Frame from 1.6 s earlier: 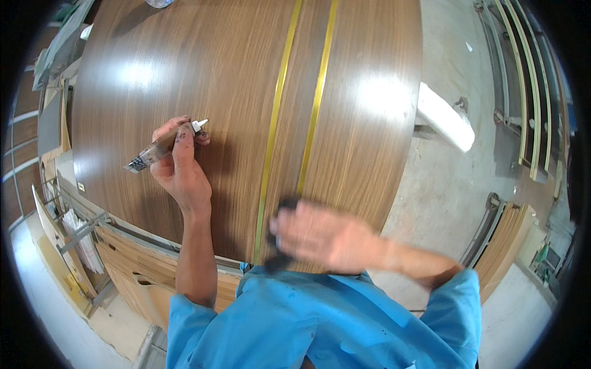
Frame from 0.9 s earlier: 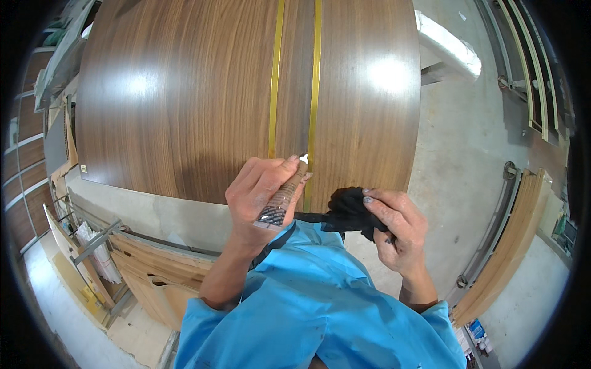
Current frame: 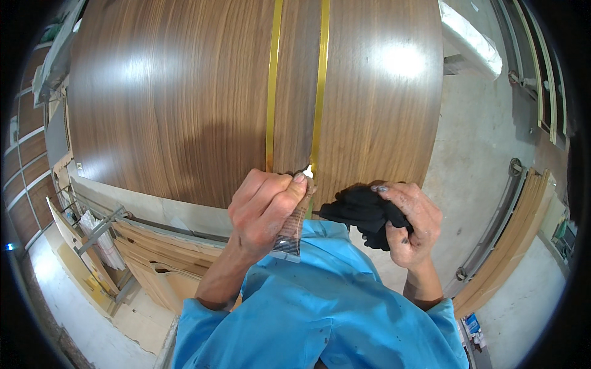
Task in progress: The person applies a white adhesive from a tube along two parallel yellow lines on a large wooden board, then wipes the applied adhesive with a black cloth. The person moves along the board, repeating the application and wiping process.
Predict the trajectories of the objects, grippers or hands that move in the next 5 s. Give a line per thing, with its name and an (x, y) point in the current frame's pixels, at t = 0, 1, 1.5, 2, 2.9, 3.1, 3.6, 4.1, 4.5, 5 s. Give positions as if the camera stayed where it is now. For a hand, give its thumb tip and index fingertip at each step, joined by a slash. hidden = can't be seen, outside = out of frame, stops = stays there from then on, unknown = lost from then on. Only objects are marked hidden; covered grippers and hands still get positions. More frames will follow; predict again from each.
brown adhesive tube with white nozzle: (295, 216) (220, 217) (188, 179) (190, 176) (188, 177) stops
black cloth: (364, 213) (350, 169) (353, 180) (322, 175) (315, 163) (307, 200) (308, 196) (320, 185) (366, 177) (354, 113)
left hand: (306, 189)/(302, 183) (249, 201)/(226, 196) (207, 155)/(193, 152) (207, 154)/(194, 151) (206, 155)/(191, 153) (207, 155)/(191, 152) (208, 157)/(191, 153) (208, 155)/(191, 152) (208, 156)/(192, 154) (205, 159)/(190, 158)
right hand: (387, 220)/(381, 190) (354, 196)/(373, 164) (367, 191)/(342, 161) (326, 165)/(324, 148) (320, 152)/(318, 143) (315, 202)/(314, 197) (322, 199)/(317, 190) (324, 175)/(326, 174) (377, 154)/(388, 147) (356, 119)/(355, 86)

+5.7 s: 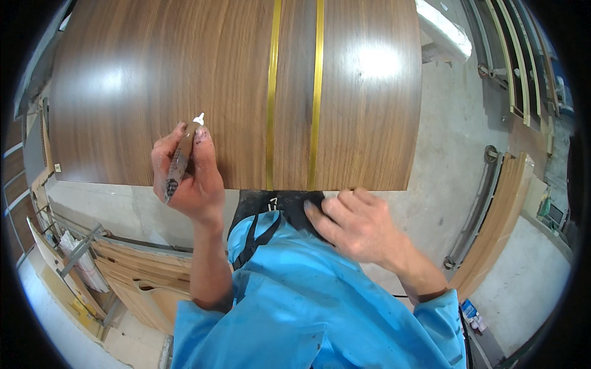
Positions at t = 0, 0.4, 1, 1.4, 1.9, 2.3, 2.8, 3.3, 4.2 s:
brown adhesive tube with white nozzle: (182, 157) (179, 158) (182, 156) (178, 159) (167, 164) stops
black cloth: (309, 212) (344, 96) (318, 160) (287, 183) (326, 85) (300, 188) (347, 180) (337, 185) (331, 175)
left hand: (197, 133)/(182, 132) (197, 134)/(185, 134) (200, 134)/(188, 135) (192, 135)/(183, 133) (186, 136)/(177, 131) stops
right hand: (322, 221)/(314, 207) (349, 113)/(354, 88) (333, 163)/(329, 140) (302, 192)/(309, 187) (337, 74)/(339, 57) (319, 199)/(324, 191) (328, 195)/(349, 182) (329, 173)/(348, 167) (336, 169)/(320, 131)

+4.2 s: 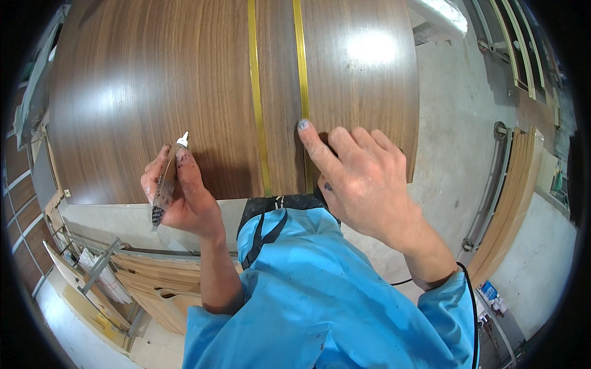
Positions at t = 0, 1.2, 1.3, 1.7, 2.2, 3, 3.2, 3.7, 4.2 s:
brown adhesive tube with white nozzle: (167, 182) (176, 180) (174, 179) (178, 181) (252, 120) (273, 75) (283, 78) (290, 82) (295, 81)
black cloth: (327, 175) (275, 160) (270, 119) (307, 189) (361, 102) (369, 83) stops
left hand: (181, 156)/(168, 154) (189, 158)/(178, 158) (188, 157)/(177, 157) (191, 158)/(179, 156) (278, 103)/(266, 77) (283, 64)/(284, 42) (285, 67)/(286, 37) (282, 67)/(288, 39) (287, 64)/(292, 42)
right hand: (332, 168)/(310, 132) (289, 188)/(281, 152) (283, 130)/(279, 89) (313, 217)/(307, 186) (358, 135)/(384, 77) (374, 120)/(374, 62) stops

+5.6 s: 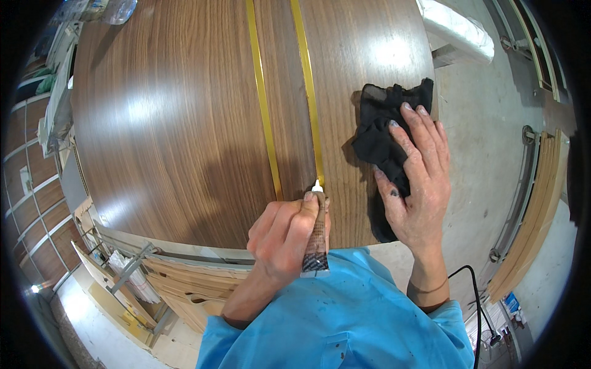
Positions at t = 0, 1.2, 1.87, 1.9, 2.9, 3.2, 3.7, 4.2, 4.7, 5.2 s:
brown adhesive tube with white nozzle: (318, 231) (197, 239) (194, 248) (193, 249) (197, 231) (198, 233) (195, 227) stops
black cloth: (384, 143) (406, 146) (401, 171) (401, 173) (393, 211) (390, 220) (359, 227) (393, 185) (408, 216) (430, 214)
left hand: (318, 202)/(312, 202) (204, 220)/(198, 229) (201, 228)/(197, 235) (201, 228)/(197, 234) (208, 211)/(202, 212) (208, 209)/(204, 211) (207, 207)/(202, 208) (203, 206)/(200, 205) (200, 208)/(197, 208) (203, 206)/(201, 204)
right hand: (382, 174)/(388, 128) (366, 105)/(322, 84) (352, 158)/(316, 148) (352, 162)/(317, 152) (339, 245)/(331, 234) (344, 256)/(332, 245) (332, 250)/(332, 215) (352, 105)/(318, 77) (363, 163)/(321, 164) (356, 228)/(333, 226)

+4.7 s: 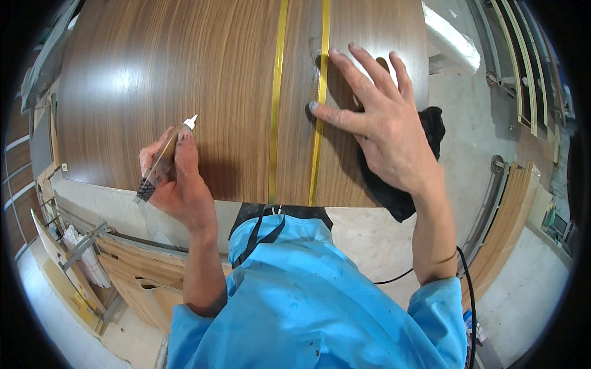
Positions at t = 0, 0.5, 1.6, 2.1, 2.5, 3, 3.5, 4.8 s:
black cloth: (399, 175) (421, 175) (390, 127) (367, 34) (402, 44) (373, 50) (371, 158) (374, 186)
right hand: (358, 120)/(319, 112) (343, 188)/(320, 183) outside (352, 12)/(379, 34) (397, 63)/(391, 44) (328, 64)/(308, 56) (330, 218)/(320, 209) (332, 234)/(322, 224)

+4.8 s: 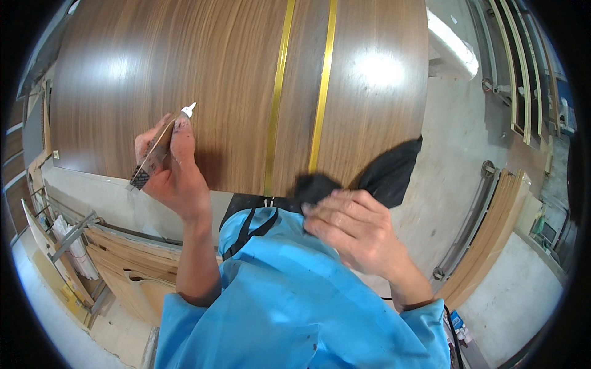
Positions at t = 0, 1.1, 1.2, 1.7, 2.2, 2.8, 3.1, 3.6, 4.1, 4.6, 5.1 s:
brown adhesive tube with white nozzle: (158, 150) (167, 152) (165, 151) (235, 208) (290, 218) (294, 223) (292, 232) (206, 201) (177, 184) stops
black cloth: (368, 183) (368, 177) (368, 139) (401, 185) (358, 131) (363, 137) (370, 144) (348, 142) (346, 136) (334, 143) (334, 163)
left hand: (178, 124)/(175, 128) (192, 132)/(186, 128) (190, 132)/(184, 128) (263, 190)/(236, 172) (296, 192)/(298, 189) (304, 195)/(297, 197) (303, 205)/(294, 206) (219, 185)/(203, 185) (191, 160)/(178, 167) stops
right hand: (325, 228)/(315, 219) (406, 204)/(401, 191) (348, 187)/(345, 177) (433, 193)/(428, 173) (334, 163)/(359, 119) (351, 165)/(365, 137) (347, 175)/(361, 146) (299, 217)/(309, 177) (301, 216)/(309, 165) (306, 201)/(313, 145) (343, 132)/(339, 117)

